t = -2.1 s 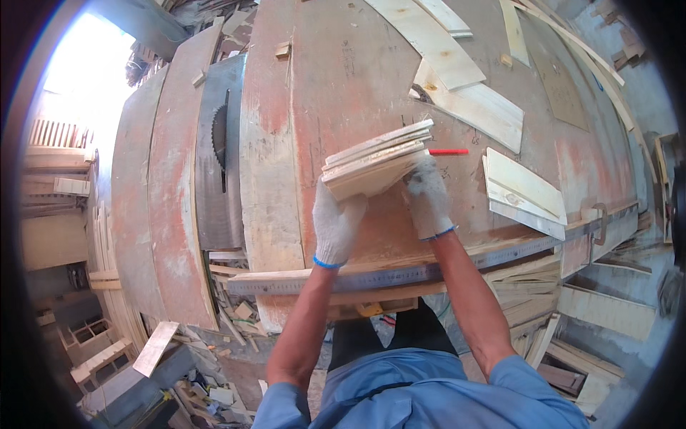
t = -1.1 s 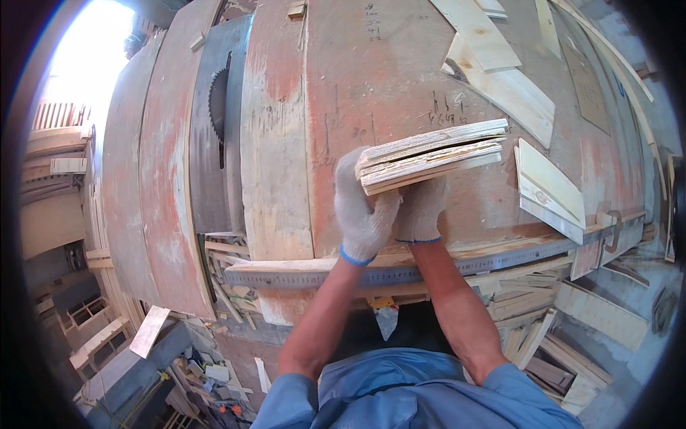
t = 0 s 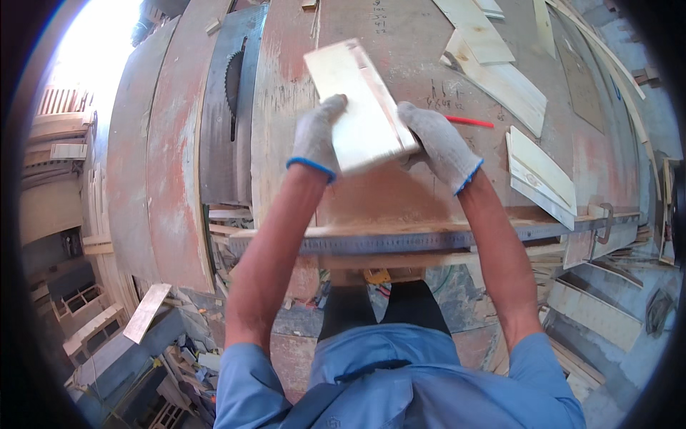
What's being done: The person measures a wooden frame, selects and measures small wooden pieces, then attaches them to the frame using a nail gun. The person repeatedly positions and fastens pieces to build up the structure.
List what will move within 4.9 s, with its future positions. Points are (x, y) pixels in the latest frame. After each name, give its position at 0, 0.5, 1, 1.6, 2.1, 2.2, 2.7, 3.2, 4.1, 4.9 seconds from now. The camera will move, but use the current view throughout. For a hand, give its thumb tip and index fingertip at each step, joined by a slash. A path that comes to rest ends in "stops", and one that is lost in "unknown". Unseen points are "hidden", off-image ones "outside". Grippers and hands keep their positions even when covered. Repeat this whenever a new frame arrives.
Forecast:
stack of pale wooden boards: (360, 107) (369, 115) (306, 157) (274, 182) (272, 199) (273, 201) (284, 203) (290, 202) (291, 202) (286, 198)
left hand: (343, 98)/(351, 101) (338, 102)/(344, 99) (299, 163)/(303, 150) (233, 213)/(242, 203) (218, 212)/(226, 203) (219, 214)/(226, 205) (228, 213)/(234, 206) (233, 212)/(239, 204) (236, 211)/(241, 204) (306, 235)/(305, 211)
right hand: (404, 114)/(393, 119) (410, 105)/(405, 135) (398, 142)/(376, 154) (329, 167)/(327, 168) (312, 183)/(319, 188) (312, 186)/(322, 192) (326, 190)/(337, 196) (330, 192)/(358, 199) (333, 193)/(364, 203) (337, 194)/(363, 203)

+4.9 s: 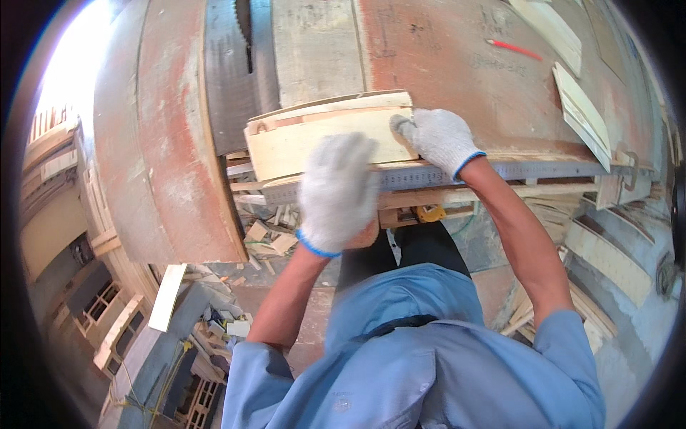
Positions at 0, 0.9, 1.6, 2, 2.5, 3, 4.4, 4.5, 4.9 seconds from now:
sliding saw table with ruler fence: (456, 173) (485, 166) (473, 174) (476, 182) (476, 182) (476, 182) (476, 182) (477, 179) (474, 170)
left hand: (368, 170)/(368, 141) (379, 144)/(378, 131) (376, 104)/(369, 89) (374, 104)/(368, 89) (371, 100)/(365, 84) (321, 230)/(321, 218) (361, 160)/(360, 152) (360, 158)/(359, 150) (360, 154)/(359, 145)
right hand: (394, 121)/(417, 133) (407, 183)/(406, 142) (408, 185)/(406, 143) (407, 186)/(404, 145) (402, 174)/(392, 135) (404, 175)/(396, 137) (471, 149)/(476, 131) (506, 142)/(507, 135) (507, 139)/(508, 135)

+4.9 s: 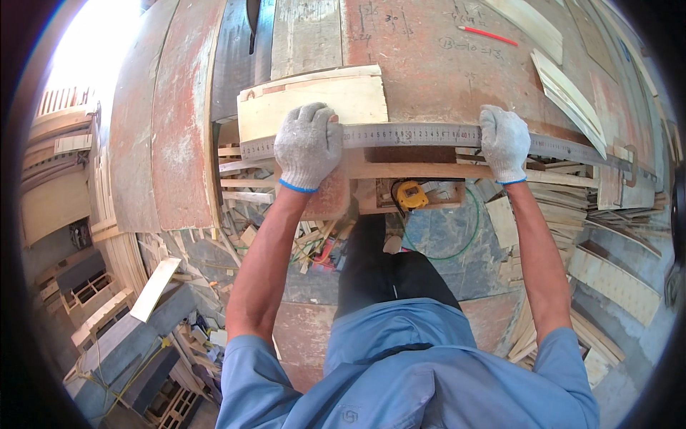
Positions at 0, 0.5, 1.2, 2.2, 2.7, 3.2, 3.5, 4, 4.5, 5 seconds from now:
stack of pale wooden boards: (312, 99) (312, 99) (311, 101) (307, 96) (307, 78) (305, 42) (306, 33) (309, 19) outside outside
sliding saw table with ruler fence: (447, 135) (444, 135) (444, 135) (447, 132) (443, 110) (440, 67) (438, 56) (431, 38) (430, 13) outside
left hand: (331, 120)/(332, 112) (332, 119)/(333, 110) (330, 121)/(332, 111) (329, 117)/(330, 109) (330, 94)/(330, 89) (330, 52)/(330, 50) (331, 41)/(330, 41) (329, 27)/(328, 26) (331, 2)/(327, 3) (333, 3)/(330, 4)
right hand: (484, 113)/(485, 111) (412, 116)/(403, 113) (402, 117)/(394, 115) (477, 108)/(474, 107) (477, 89)/(474, 88) (476, 50)/(471, 53) (474, 41)/(471, 44) (468, 28)/(466, 27) (460, 2)/(461, 4) outside

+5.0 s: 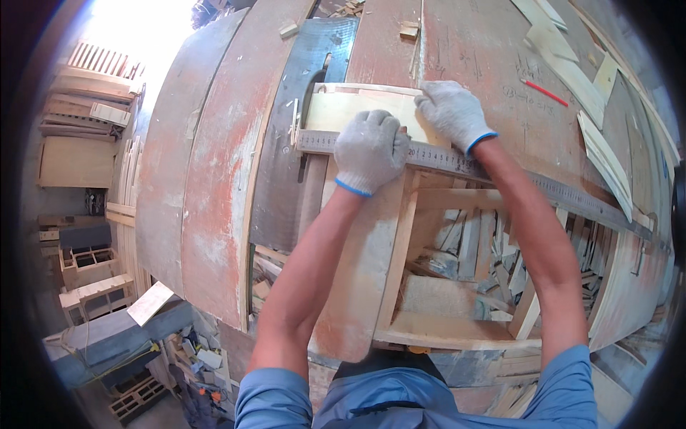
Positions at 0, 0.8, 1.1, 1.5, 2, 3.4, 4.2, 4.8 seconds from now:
stack of pale wooden boards: (373, 107) (414, 194) (336, 322) (345, 397) (385, 412) outside outside outside
sliding saw table with ruler fence: (504, 177) (513, 191) (513, 191) (509, 150) (496, 160) hidden hidden hidden
left hand: (400, 130)/(397, 128) (422, 238)/(414, 221) (327, 335)/(332, 324) (340, 404)/(343, 395) (380, 417)/(382, 408) outside outside outside
right hand: (420, 96)/(431, 92) (492, 187)/(487, 197) (426, 288)/(426, 279) (544, 142)/(542, 139) (542, 167)/(544, 154) outside outside outside

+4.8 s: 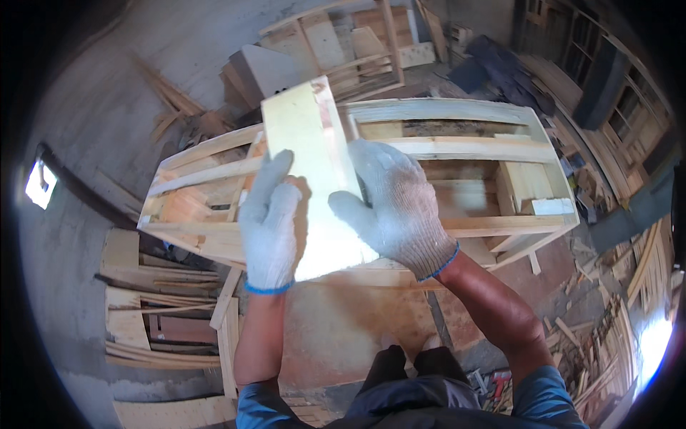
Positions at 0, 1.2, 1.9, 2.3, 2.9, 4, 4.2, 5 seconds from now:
stack of pale wooden boards: (316, 177) (360, 226) stops
single pale wooden board: hidden (528, 166) (500, 174) (505, 175) (520, 174) (506, 175) stops
left hand: (288, 185)/(281, 158) (479, 124)/(466, 105) (466, 91)/(454, 87) (458, 122)/(453, 107) (481, 122)/(477, 106) (471, 92)/(463, 91) (471, 89)/(462, 91) (479, 89)/(467, 92)
right hand: (342, 197)/(354, 166) (530, 211)/(537, 171) (532, 240)/(546, 199) (533, 238)/(546, 203) (544, 238)/(557, 204) (543, 233)/(552, 200) stops

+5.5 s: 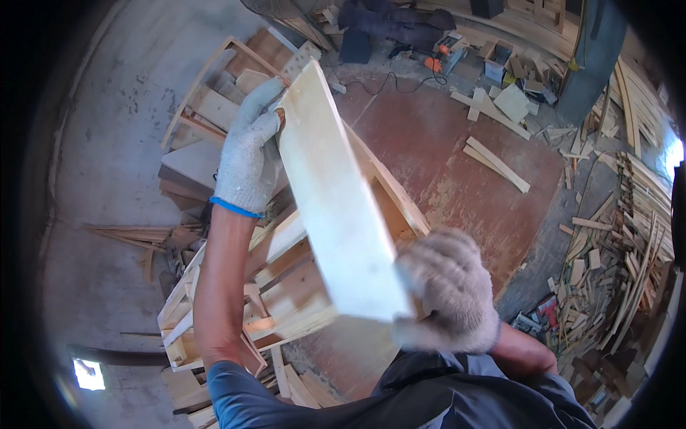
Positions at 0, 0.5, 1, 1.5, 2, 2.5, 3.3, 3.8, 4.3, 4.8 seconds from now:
single pale wooden board: (341, 193) (366, 235) (402, 187) (349, 188) (349, 210) (349, 214) stops
left hand: (280, 108)/(286, 87) (391, 126)/(403, 63) (290, 140)/(304, 146) (272, 135)/(275, 141) (295, 134)/(297, 131) (290, 133)/(289, 133) stops
right hand: (401, 321)/(407, 257) (457, 151)/(447, 157) (435, 263)/(417, 239) (412, 327)/(407, 316) (410, 290)/(411, 241) (405, 286)/(419, 237) (399, 274)/(411, 226) (399, 280)/(410, 232) (396, 278)/(403, 234) (397, 278)/(404, 235)

